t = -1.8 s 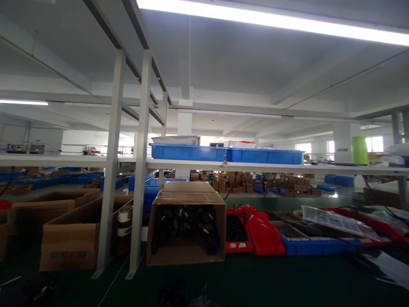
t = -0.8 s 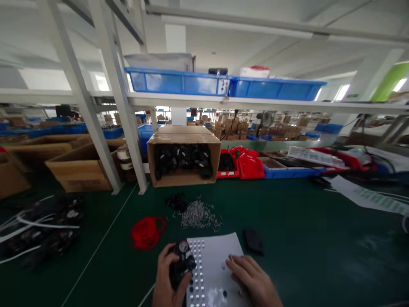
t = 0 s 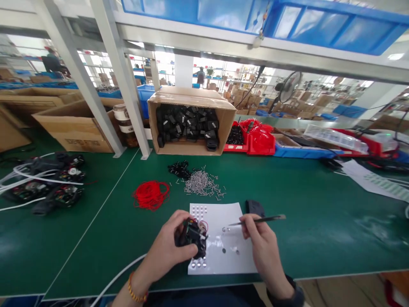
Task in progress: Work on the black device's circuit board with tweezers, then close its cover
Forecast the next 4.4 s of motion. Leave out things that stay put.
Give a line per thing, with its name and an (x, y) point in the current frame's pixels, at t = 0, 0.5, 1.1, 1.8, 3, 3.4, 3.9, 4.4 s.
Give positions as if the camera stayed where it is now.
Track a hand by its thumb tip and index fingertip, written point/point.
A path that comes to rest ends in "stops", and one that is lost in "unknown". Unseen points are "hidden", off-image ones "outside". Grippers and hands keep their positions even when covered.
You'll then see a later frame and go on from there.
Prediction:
black device with circuit board and white cable: (192, 237) (197, 238) (197, 237) (186, 233) (188, 228) stops
metal tweezers: (257, 220) (231, 212) (228, 212) (229, 212) (219, 225) stops
left hand: (196, 247)/(195, 225) (204, 258)/(204, 237) (206, 249)/(203, 214) (195, 249)/(190, 216) (193, 244)/(184, 212) stops
right hand: (243, 219)/(240, 222) (217, 205)/(219, 210) (215, 206)/(217, 212) (217, 208)/(221, 211) (211, 221)/(211, 227) stops

